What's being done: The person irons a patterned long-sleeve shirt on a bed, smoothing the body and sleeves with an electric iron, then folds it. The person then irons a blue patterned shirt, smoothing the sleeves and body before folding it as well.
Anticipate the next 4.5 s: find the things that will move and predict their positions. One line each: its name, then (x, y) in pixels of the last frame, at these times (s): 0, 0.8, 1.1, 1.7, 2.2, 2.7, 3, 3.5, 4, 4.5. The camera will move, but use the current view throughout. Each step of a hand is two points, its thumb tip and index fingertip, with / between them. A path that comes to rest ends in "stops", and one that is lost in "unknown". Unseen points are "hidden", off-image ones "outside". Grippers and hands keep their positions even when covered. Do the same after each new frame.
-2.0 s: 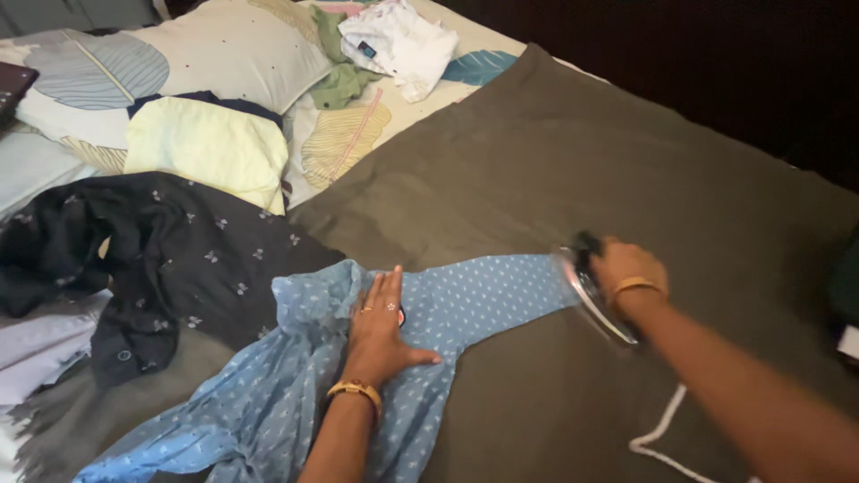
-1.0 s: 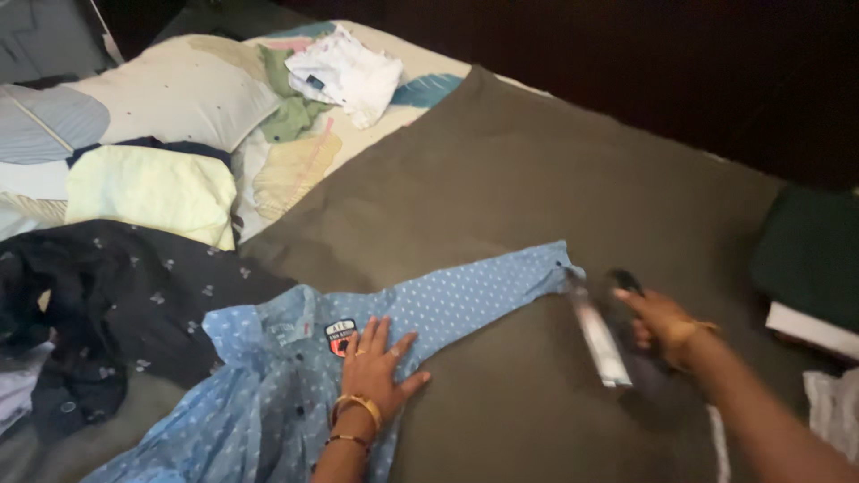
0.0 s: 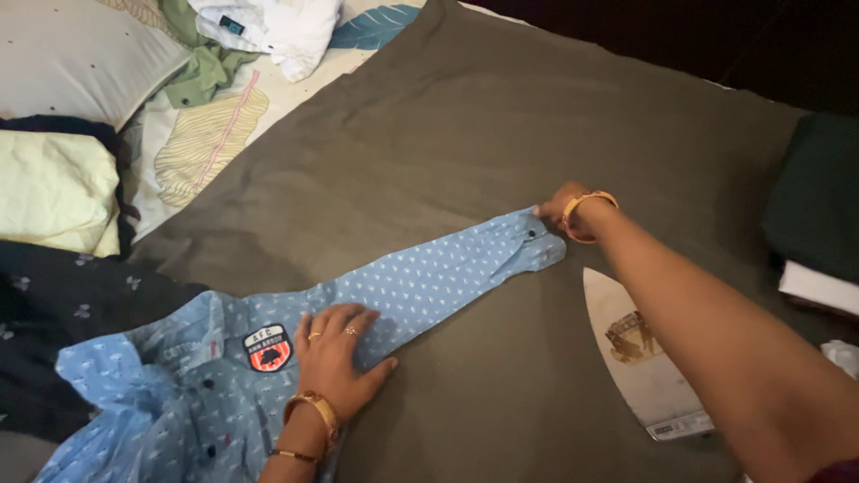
left hand: (389, 363)/(375, 314) (391, 355)/(377, 317) (390, 356)/(376, 318) (383, 315)/(376, 274) (398, 344)/(377, 265) (400, 342)/(370, 263) (402, 340)/(369, 262) (400, 343)/(368, 263) (404, 346)/(374, 278) (406, 346)/(371, 267)
right hand: (533, 213)/(551, 223) (533, 192)/(544, 190) (550, 216)/(553, 198) (554, 240)/(522, 220) (528, 234)/(548, 223) (527, 208)/(532, 205) (541, 241)/(520, 209) (545, 251)/(536, 226) (550, 228)/(549, 211) (528, 219)/(524, 184)

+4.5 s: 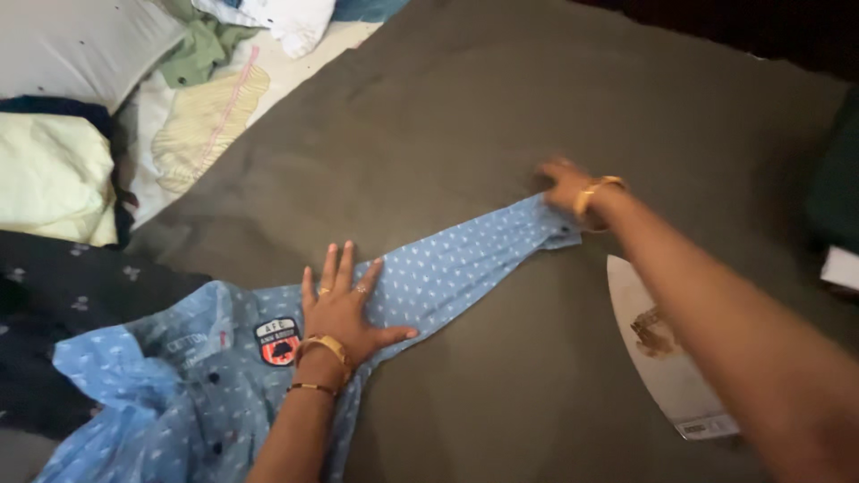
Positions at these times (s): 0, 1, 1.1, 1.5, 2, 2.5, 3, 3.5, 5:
electric iron with white cord: (658, 349) (454, 266) (478, 234) (436, 254) (499, 211) (495, 248) (439, 286) (560, 232) (680, 296)
left hand: (416, 335)/(379, 253) (349, 361)/(359, 342) (346, 361)/(358, 342) (353, 360)/(355, 343) (344, 363)/(344, 341) (354, 358)/(341, 336) (355, 357)/(333, 328) (362, 349)/(326, 308) (349, 361)/(356, 337)
right hand: (544, 203)/(540, 167) (477, 215)/(487, 223) (504, 192)/(499, 208) (469, 199)/(472, 209) (530, 156)/(508, 171) (486, 197)/(504, 195) (416, 236)/(424, 242) (548, 178)/(558, 180) (749, 222)/(741, 230)

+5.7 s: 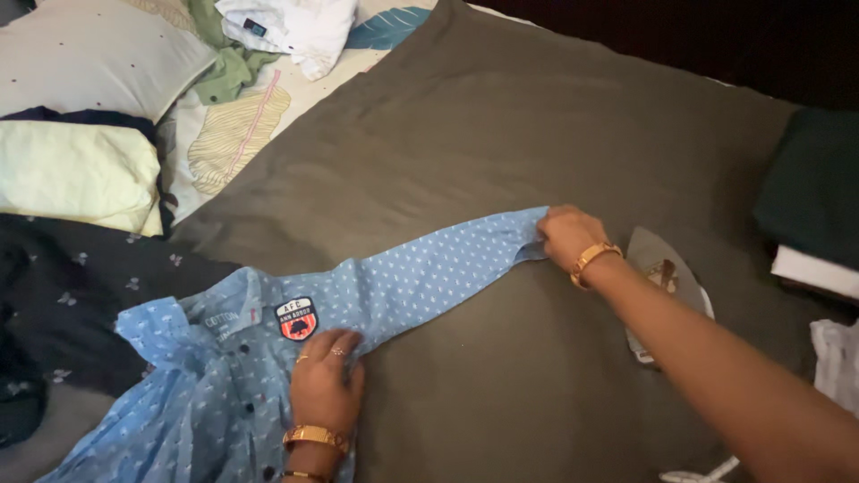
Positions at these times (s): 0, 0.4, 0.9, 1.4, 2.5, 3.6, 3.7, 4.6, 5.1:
electric iron with white cord: (667, 288) (667, 288) (667, 288) (667, 288) (405, 366) (416, 411) (416, 413) (451, 340) (548, 250)
blue patterned long-sleeve shirt: (274, 368) (259, 378) (309, 389) (322, 396) (283, 428) (280, 431) (298, 418) stops
left hand: (356, 361)/(356, 337) (337, 357)/(337, 340) (306, 357)/(312, 353) (326, 337)/(322, 326) (384, 410)/(387, 405) (330, 391)/(314, 364) (358, 386)/(338, 346) (419, 439)/(418, 390) (417, 433)/(426, 380)
right hand: (552, 241)/(543, 237) (548, 265)/(535, 255) (602, 215)/(595, 213) (534, 201)/(529, 185) (410, 332)/(388, 277) (419, 376)/(396, 325) (421, 378)/(397, 326) (458, 314)/(434, 265) (549, 222)/(551, 179)

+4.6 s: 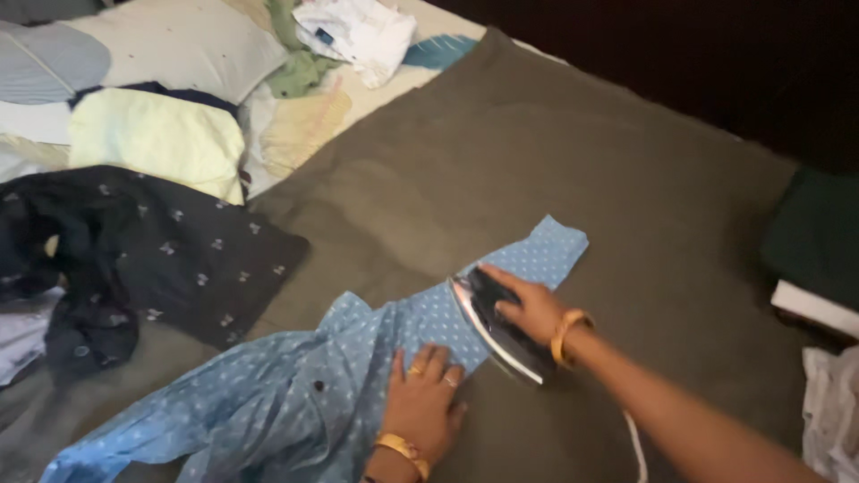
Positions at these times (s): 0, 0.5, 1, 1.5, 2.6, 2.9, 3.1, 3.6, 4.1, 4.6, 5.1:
electric iron with white cord: (497, 326) (581, 263) (560, 270) (650, 294) (710, 341) stops
blue patterned long-sleeve shirt: (342, 389) (342, 389) (342, 389) (342, 389) (445, 173) (374, 334) (357, 359) (350, 349) (343, 356) (289, 379) (272, 389)
left hand: (458, 411)/(459, 369) (454, 407)/(465, 362) (443, 397)/(446, 349) (445, 369)/(451, 327) (194, 129)/(195, 112) (175, 251)/(155, 246) (257, 307)/(224, 293) (408, 409)/(369, 330) (333, 378)/(332, 349) (235, 310)/(233, 271) (356, 480)/(345, 424)
right hand: (498, 308)/(482, 262) (582, 240)/(587, 203) (562, 250)/(560, 211) (667, 266)/(663, 260) (752, 191)/(761, 140) outside (496, 350)/(503, 308) (559, 256)/(561, 249) (651, 261)/(651, 242) (611, 290)/(610, 248) (562, 332)/(549, 306)

